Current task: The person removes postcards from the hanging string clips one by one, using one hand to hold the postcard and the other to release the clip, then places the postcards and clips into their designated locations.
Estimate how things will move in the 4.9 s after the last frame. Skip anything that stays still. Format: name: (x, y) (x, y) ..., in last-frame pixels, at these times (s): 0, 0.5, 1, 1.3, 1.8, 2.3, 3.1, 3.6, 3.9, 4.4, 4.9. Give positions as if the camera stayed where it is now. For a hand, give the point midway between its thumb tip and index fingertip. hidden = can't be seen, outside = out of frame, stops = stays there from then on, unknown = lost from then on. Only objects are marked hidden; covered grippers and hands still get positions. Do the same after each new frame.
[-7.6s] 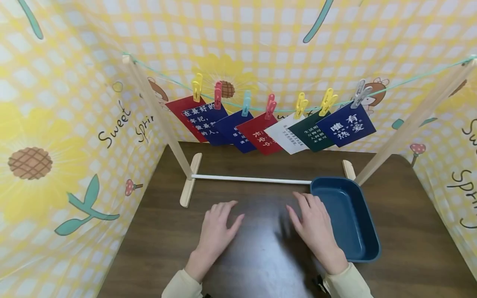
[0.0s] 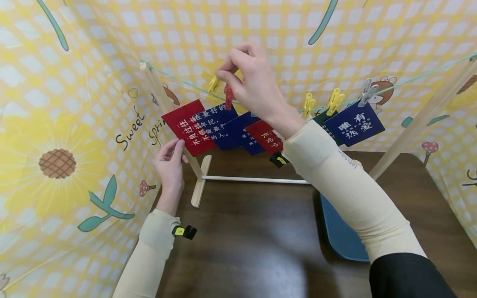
red postcard with white text: (190, 127) (187, 131) (185, 132) (183, 135) (188, 142) (197, 151) (214, 163) (222, 173) (230, 179) (237, 186) (239, 190)
yellow clothespin: (214, 84) (228, 89) (234, 93) (239, 98) (246, 106) (251, 116) (264, 128) (273, 135) (280, 138) (292, 144) (303, 155)
left hand: (175, 139) (173, 142) (169, 144) (167, 146) (171, 152) (179, 159) (194, 170) (202, 178) (209, 183) (215, 190) (217, 192)
right hand: (213, 75) (227, 79) (233, 83) (238, 88) (244, 97) (248, 106) (260, 120) (268, 129) (274, 132) (287, 138) (298, 150)

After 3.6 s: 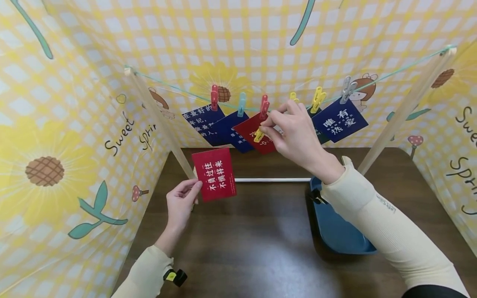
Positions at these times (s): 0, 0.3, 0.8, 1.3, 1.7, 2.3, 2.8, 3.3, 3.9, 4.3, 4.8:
red postcard with white text: (214, 175) (222, 180) (229, 187) (232, 190) (231, 191) (233, 192) (237, 192) (238, 192) (241, 196) (241, 199) (242, 206)
yellow clothespin: (259, 135) (266, 138) (279, 143) (291, 153) (298, 159) (306, 166) (309, 172) (317, 178) (324, 187) (326, 192) (330, 198)
left hand: (193, 181) (201, 185) (208, 192) (209, 194) (209, 195) (211, 195) (215, 195) (217, 195) (219, 199) (219, 201) (221, 205)
right hand: (255, 129) (261, 132) (274, 137) (285, 148) (291, 156) (298, 165) (302, 172) (307, 176) (314, 184) (316, 187) (319, 193)

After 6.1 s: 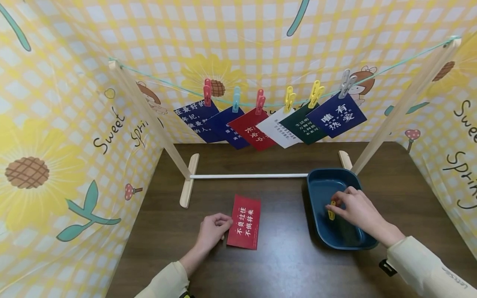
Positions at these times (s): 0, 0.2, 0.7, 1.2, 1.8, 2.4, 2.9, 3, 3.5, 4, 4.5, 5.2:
yellow clothespin: (332, 212) (331, 213) (331, 214) (331, 220) (332, 225) (334, 229) (334, 233) stops
left hand: (225, 219) (225, 221) (226, 225) (226, 229) (226, 229) (226, 229) (226, 229) (225, 228) (226, 228) (224, 228) (224, 223) (232, 219)
right hand: (320, 204) (319, 204) (320, 206) (318, 210) (319, 212) (318, 214) (317, 216) (316, 216) (318, 218) (321, 217) (320, 216) (310, 208)

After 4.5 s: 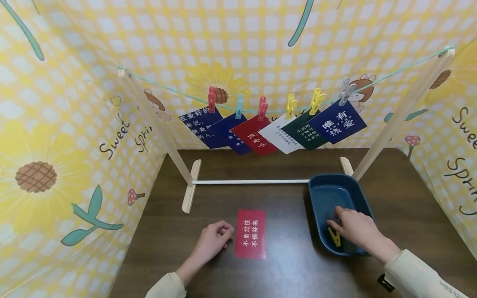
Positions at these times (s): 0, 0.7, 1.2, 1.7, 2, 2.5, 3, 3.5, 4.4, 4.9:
left hand: (227, 229) (235, 224) (237, 226) (236, 226) (236, 226) (236, 223) (230, 213) (224, 208) (218, 195) (212, 190)
right hand: (322, 222) (312, 214) (301, 213) (293, 208) (287, 207) (278, 207) (266, 201) (256, 195) (250, 182) (243, 172)

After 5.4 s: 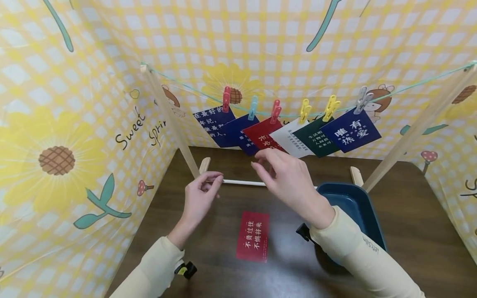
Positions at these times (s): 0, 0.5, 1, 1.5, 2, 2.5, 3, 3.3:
left hand: (215, 175) (202, 158) (200, 147) (201, 140) (205, 137) stops
right hand: (246, 163) (239, 147) (235, 133) (233, 108) (224, 92) (217, 93) stops

